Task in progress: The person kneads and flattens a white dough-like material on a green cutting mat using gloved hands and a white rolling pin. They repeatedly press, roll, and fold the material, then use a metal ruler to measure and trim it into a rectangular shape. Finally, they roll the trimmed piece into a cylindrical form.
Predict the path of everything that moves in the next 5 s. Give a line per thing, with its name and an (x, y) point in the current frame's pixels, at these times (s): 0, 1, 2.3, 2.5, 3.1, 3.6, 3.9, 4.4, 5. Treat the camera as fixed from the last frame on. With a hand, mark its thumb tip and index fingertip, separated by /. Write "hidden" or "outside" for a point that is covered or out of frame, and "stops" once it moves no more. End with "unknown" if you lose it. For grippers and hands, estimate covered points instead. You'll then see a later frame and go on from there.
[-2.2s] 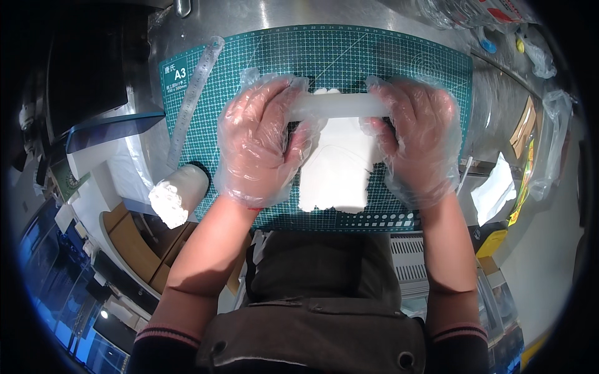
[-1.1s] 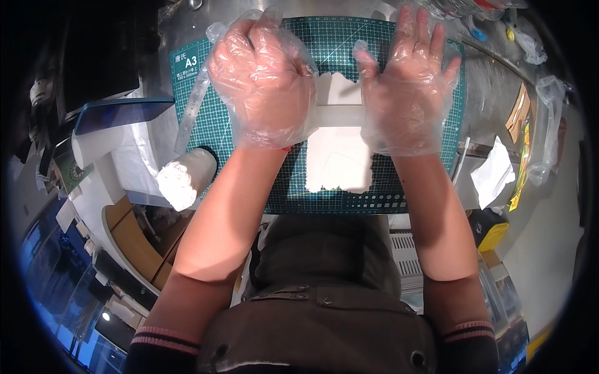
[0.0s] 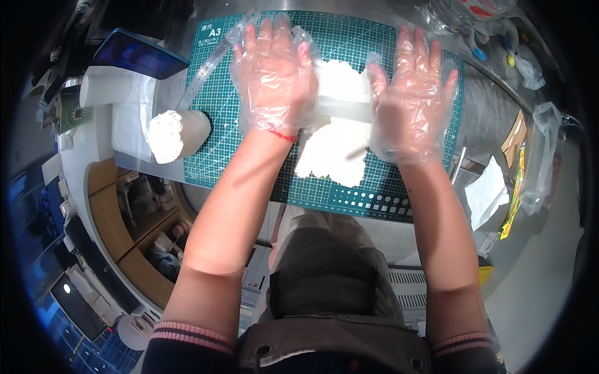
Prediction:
translucent white rolling pin: (343, 108) (338, 138) (348, 103) (340, 133) (344, 139) (341, 142) (336, 181) (347, 130) (346, 176)
left hand: (297, 48)/(281, 20) (299, 114)/(285, 68) (290, 64)/(276, 25) (293, 134)/(296, 99) (279, 82)/(268, 63) (274, 84)/(252, 61) (288, 159)/(269, 122) (285, 74)/(260, 36) (320, 162)/(299, 120)
right hand: (375, 66)/(407, 30) (354, 135)/(392, 86) (376, 78)/(405, 42) (369, 141)/(383, 93) (383, 102)/(395, 67) (375, 114)/(394, 70) (367, 182)/(376, 142) (371, 91)/(396, 48) (367, 173)/(386, 128)

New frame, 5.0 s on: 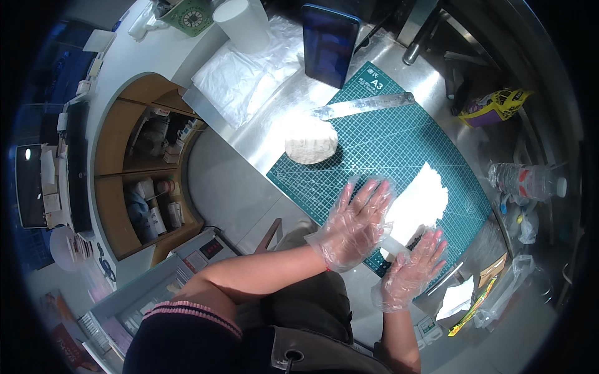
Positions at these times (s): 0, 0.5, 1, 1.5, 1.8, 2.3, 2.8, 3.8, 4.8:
flattened white dough sheet: (414, 208) (414, 208) (414, 208) (402, 208) (403, 210) (419, 234) (470, 240) (420, 212) (420, 216)
translucent white rolling pin: (392, 246) (404, 227) (380, 247) (376, 303) (375, 312) (383, 305) (407, 303) (406, 297) (411, 276)
left hand: (382, 228)/(390, 194) (403, 197)/(402, 157) (389, 193)/(396, 163) (424, 170)/(428, 154) (424, 178)/(421, 162) (427, 205)/(428, 195) (471, 195)/(469, 191) (394, 252)/(419, 220) (394, 249)/(409, 208)
right hand: (403, 250)/(430, 229) (425, 218)/(452, 194) (395, 271)/(411, 262) (388, 318)/(402, 311) (381, 330)/(395, 323) (375, 329)/(388, 325) (391, 326)/(396, 323) (388, 324)/(395, 323) (394, 306)/(403, 304)

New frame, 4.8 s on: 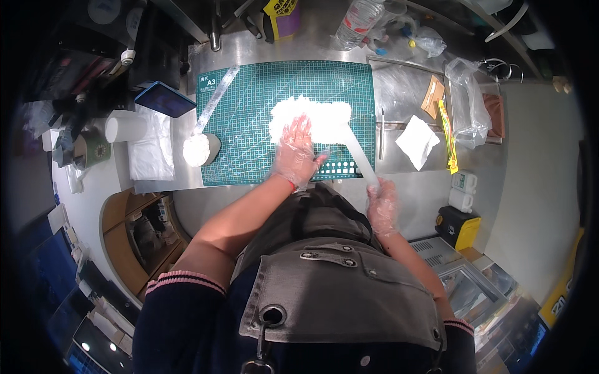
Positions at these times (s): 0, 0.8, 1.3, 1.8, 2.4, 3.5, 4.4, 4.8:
translucent white rolling pin: (360, 159) (354, 135) (360, 132) (359, 132) (359, 132) (312, 121) (310, 120) (312, 138)
left hand: (324, 153)/(306, 120) (326, 153)/(309, 124) (337, 166)/(314, 135) (335, 166)/(312, 136) (334, 160)/(310, 139) (294, 99)/(285, 74) (298, 94)/(289, 67) (302, 138)/(293, 107)
right hand: (370, 189)/(376, 182) (360, 167)/(361, 160) (361, 165)/(362, 161) (358, 167)/(364, 159) (362, 163)/(362, 160) (328, 110)/(344, 83) (323, 103)/(337, 79) (323, 147)/(330, 123)

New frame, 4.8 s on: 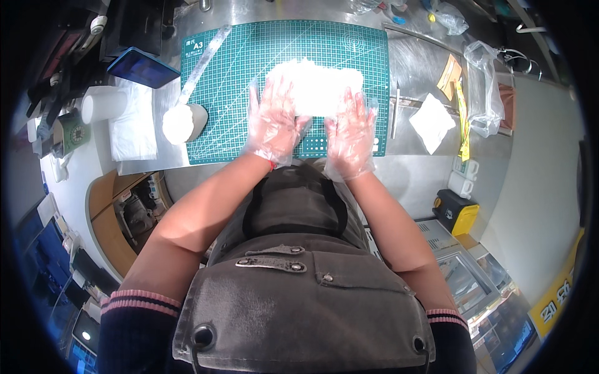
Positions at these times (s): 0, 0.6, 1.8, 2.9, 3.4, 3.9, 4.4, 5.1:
flattened white dough sheet: (314, 89) (314, 89) (314, 89) (308, 92) (320, 92) (341, 92) (339, 96) (328, 95)
translucent white rolling pin: (315, 109) (314, 92) (337, 152) (358, 137) (355, 133) (381, 115) (375, 124) (372, 123)
left hand: (304, 109)/(294, 72) (305, 69)/(293, 35) (257, 97)/(249, 86) (256, 92)/(247, 100) (277, 93)/(269, 94) (299, 89)/(296, 87) (325, 137)/(311, 90) (287, 102)/(284, 100)
right hand: (327, 120)/(337, 93) (323, 75)/(342, 46) (362, 162)/(366, 157) (384, 145)/(384, 138) (382, 148)/(383, 137) (392, 145)/(395, 137) (387, 154)/(390, 145) (382, 152)/(386, 144)

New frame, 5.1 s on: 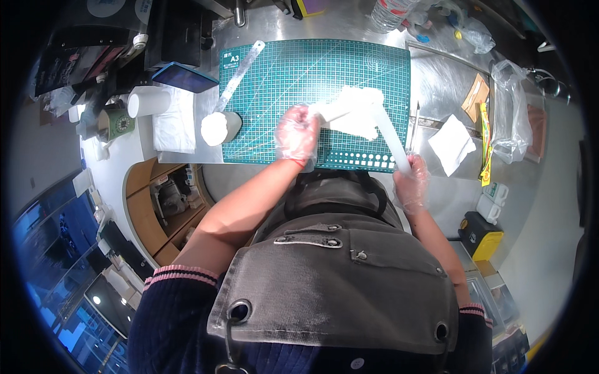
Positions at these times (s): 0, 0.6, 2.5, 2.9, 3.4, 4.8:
flattened white dough sheet: (349, 112) (341, 108) (334, 108) stops
translucent white rolling pin: (393, 140) (390, 144) (267, 32) stops
metal ruler: (239, 76) (239, 76) (242, 81) (251, 58) (312, 102) (339, 103)
left hand: (313, 116)/(311, 114) (350, 134)/(342, 100) (342, 147)/(343, 120) (333, 147)/(335, 123) (286, 123)/(282, 104) (290, 107)/(292, 114)
right hand: (400, 169)/(404, 162) (398, 168)/(402, 158) (285, 45)/(279, 35) (313, 16)/(312, 14) (408, 97)/(406, 99) (394, 113)/(395, 107)

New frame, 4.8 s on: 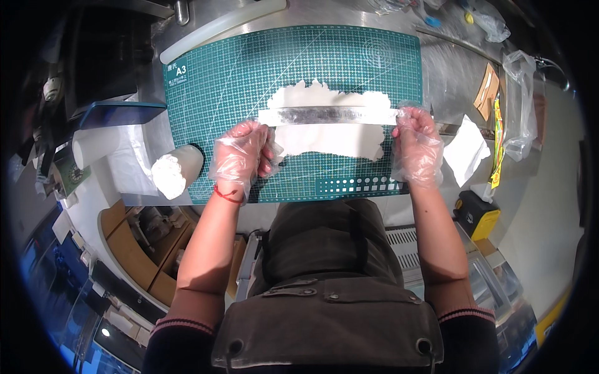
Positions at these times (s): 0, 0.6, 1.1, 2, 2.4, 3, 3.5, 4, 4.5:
metal ruler: (331, 115) (334, 113) (334, 112) (329, 112) (306, 93) (261, 41) (228, 44) stops
cylindrical lump of white dough: (176, 172) (176, 172) (176, 172) (176, 172) (176, 172) (182, 164) (166, 200) (187, 205) (191, 185)
left hand: (263, 125)/(267, 134) (269, 124)/(272, 133) (271, 125)/(270, 130) (251, 188)/(255, 185) (202, 192)/(191, 182) (222, 153)/(187, 132) (219, 184)/(196, 155) (255, 195)/(227, 157) (244, 162)/(220, 145)
right hand: (399, 118)/(399, 110) (403, 115)/(404, 109) (401, 114)/(403, 108) (403, 111)/(400, 114) (369, 93)/(370, 91) (314, 24)/(310, 29) (238, 152)/(229, 110) (217, 202)/(200, 171) (214, 170)/(193, 156)

